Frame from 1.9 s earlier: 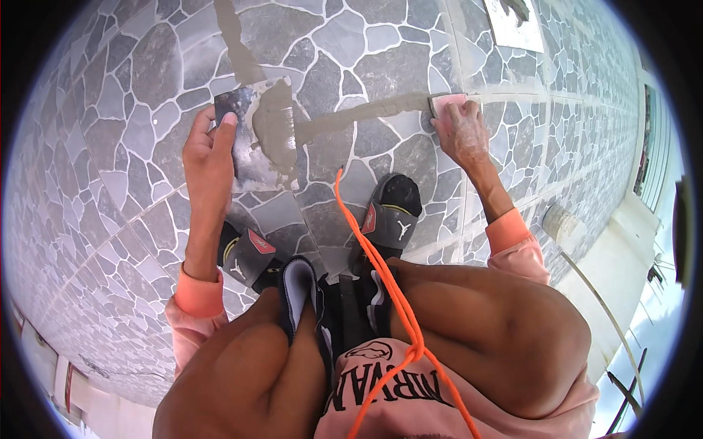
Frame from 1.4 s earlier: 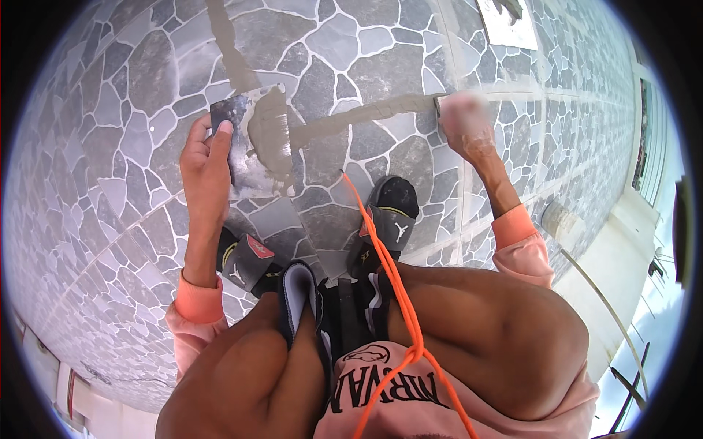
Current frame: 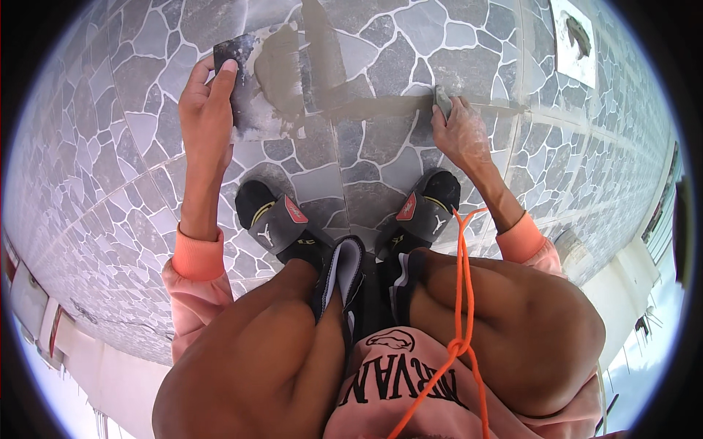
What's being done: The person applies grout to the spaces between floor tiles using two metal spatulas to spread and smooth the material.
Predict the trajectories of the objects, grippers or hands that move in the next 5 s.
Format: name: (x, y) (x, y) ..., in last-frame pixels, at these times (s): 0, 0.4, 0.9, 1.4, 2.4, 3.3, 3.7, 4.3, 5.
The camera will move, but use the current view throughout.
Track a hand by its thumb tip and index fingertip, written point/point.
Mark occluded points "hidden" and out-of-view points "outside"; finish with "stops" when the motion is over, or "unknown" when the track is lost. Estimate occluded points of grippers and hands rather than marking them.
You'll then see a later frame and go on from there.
wide metal spatula with black grip: (261, 85) (222, 95) (248, 106) (291, 83) (208, 112) outside hidden hidden hidden
small pink-backed spatula: (444, 102) (323, 112) (365, 87) (338, 113) outside (470, 107) (531, 84) hidden (621, 409)
left hand: (228, 64)/(233, 55) (187, 82)/(192, 72) (222, 98)/(225, 87) (267, 78)/(270, 57) (180, 108)/(180, 91) outside unknown
right hand: (436, 108)/(447, 102) (317, 131)/(329, 117) (376, 124)/(355, 107) (366, 129)/(329, 95) outside (470, 125)/(464, 107) (540, 107)/(533, 74) unknown

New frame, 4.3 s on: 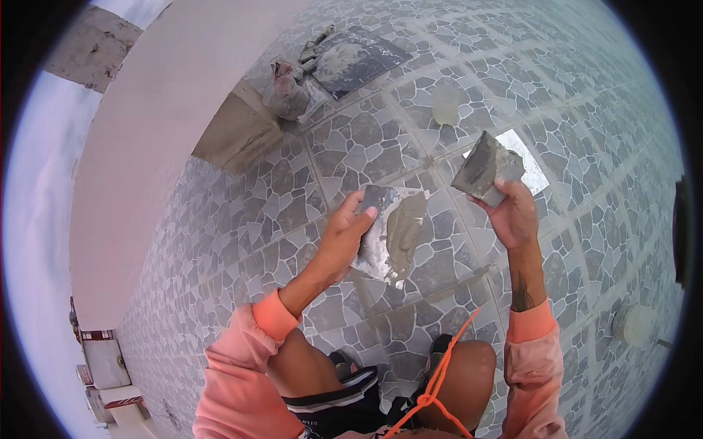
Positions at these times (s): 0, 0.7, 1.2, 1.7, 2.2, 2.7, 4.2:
wide metal spatula with black grip: (389, 234) outside hidden hidden hidden hidden hidden
small pink-backed spatula: (487, 169) outside hidden hidden hidden hidden hidden
left hand: (375, 209)/(382, 194) outside/(250, 419) unknown

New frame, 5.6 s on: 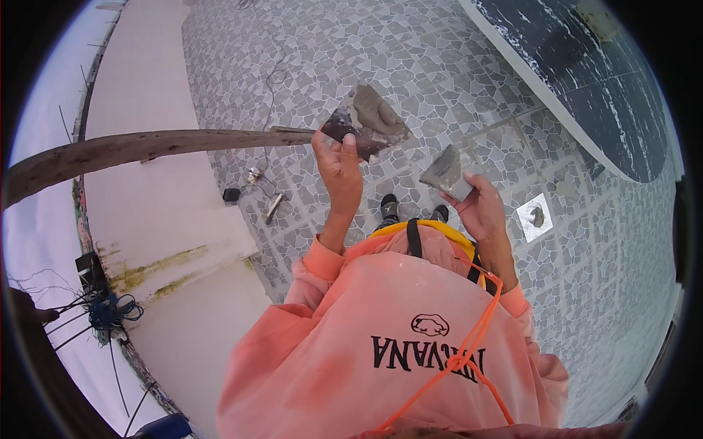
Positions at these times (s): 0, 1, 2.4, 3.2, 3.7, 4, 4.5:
wide metal spatula with black grip: (366, 123) (390, 138) (369, 159) (390, 174) (405, 161) (404, 161) (408, 166)
small pink-backed spatula: (448, 173) (416, 150) (501, 192) (467, 170) (452, 145) (464, 140) (476, 138)
left hand: (350, 137)/(332, 122) (369, 145)/(374, 138) (352, 165)/(351, 151) (384, 174)/(380, 168) (399, 156)/(400, 151) (398, 156)/(399, 152) (403, 160)/(405, 155)
right hand: (470, 173)/(459, 166) (439, 146)/(426, 137) (508, 210)/(505, 189) (473, 173)/(466, 165) (458, 145)/(452, 142) (468, 142)/(465, 137) (477, 143)/(479, 137)

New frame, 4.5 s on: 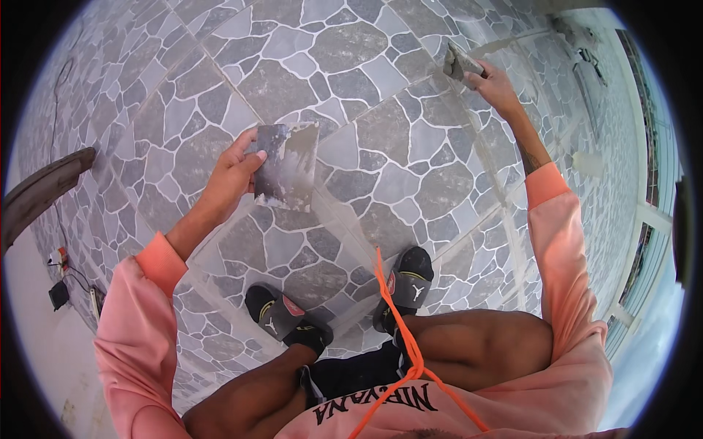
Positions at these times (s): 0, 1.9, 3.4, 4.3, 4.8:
wide metal spatula with black grip: (286, 166) (285, 173) (247, 147) (243, 150) (248, 131)
small pink-backed spatula: (461, 65) (382, 111) (315, 157) (454, 68) (390, 103)
left hand: (263, 154)/(270, 134) (260, 163)/(268, 141) (215, 142)/(210, 121) (216, 143)/(214, 126) (218, 123)/(219, 109)
right hand: (469, 76)/(466, 62) (404, 119)/(396, 107) (336, 166)/(329, 157) (457, 72)/(460, 69) (395, 109)/(393, 95)

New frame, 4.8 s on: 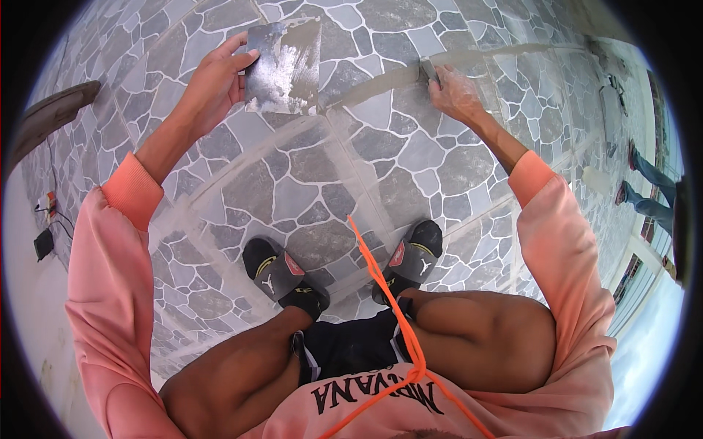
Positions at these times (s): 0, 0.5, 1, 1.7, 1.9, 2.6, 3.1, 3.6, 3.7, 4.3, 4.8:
wide metal spatula with black grip: (283, 67) (232, 86) (304, 62) outside outside (258, 23) (101, 142) (165, 218) (178, 213) (231, 142) (251, 126)
small pink-backed spatula: (428, 74) (309, 114) (414, 24) (419, 40) (449, 40) (319, 133) (395, 82) (381, 107) (384, 109) (303, 112) (328, 146)
left hand: (254, 52)/(253, 41) (216, 66)/(227, 63) (284, 47)/(289, 46) outside outside (209, 24)/(223, 19) (67, 136)/(79, 109) (144, 225)/(142, 207) (158, 216)/(155, 199) (203, 143)/(207, 126) (223, 121)/(229, 101)
right hand: (432, 80)/(432, 67) (325, 119)/(324, 108) (428, 62)/(416, 43) (454, 64)/(428, 33) (453, 52)/(452, 40) (344, 142)/(333, 128) (413, 88)/(392, 77) (402, 122)/(373, 104) (404, 122)/(374, 105) (330, 142)/(295, 108) (374, 159)/(323, 146)

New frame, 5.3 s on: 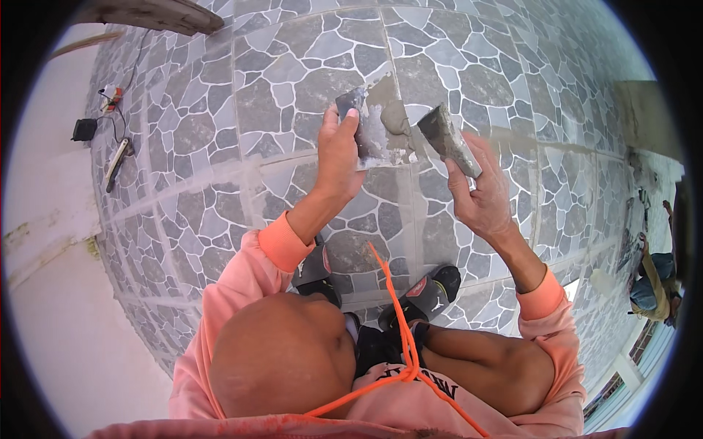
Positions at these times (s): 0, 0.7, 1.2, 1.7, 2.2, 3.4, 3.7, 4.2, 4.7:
wide metal spatula with black grip: (376, 124) (389, 94) (436, 170) (403, 133) (355, 98) (363, 11) (365, 21) (378, 53) (381, 95)
small pink-backed spatula: (448, 139) (420, 156) (475, 143) (460, 155) (498, 152) (476, 205) (473, 206) (482, 208) (484, 211)
left hand: (356, 111)/(361, 100) (349, 107)/(333, 81) (383, 192)/(427, 143) (380, 148)/(398, 145) (341, 91)/(338, 73) (361, 2)/outside (368, 7)/(360, 4) (384, 42)/(373, 38) (389, 81)/(383, 70)
right hand: (453, 168)/(453, 136) (451, 158)/(437, 155) (487, 158)/(450, 135) (493, 166)/(454, 138) (524, 169)/(497, 141) (491, 221)/(479, 213) (489, 218)/(489, 225) (502, 224)/(503, 233) (504, 227)/(483, 212)

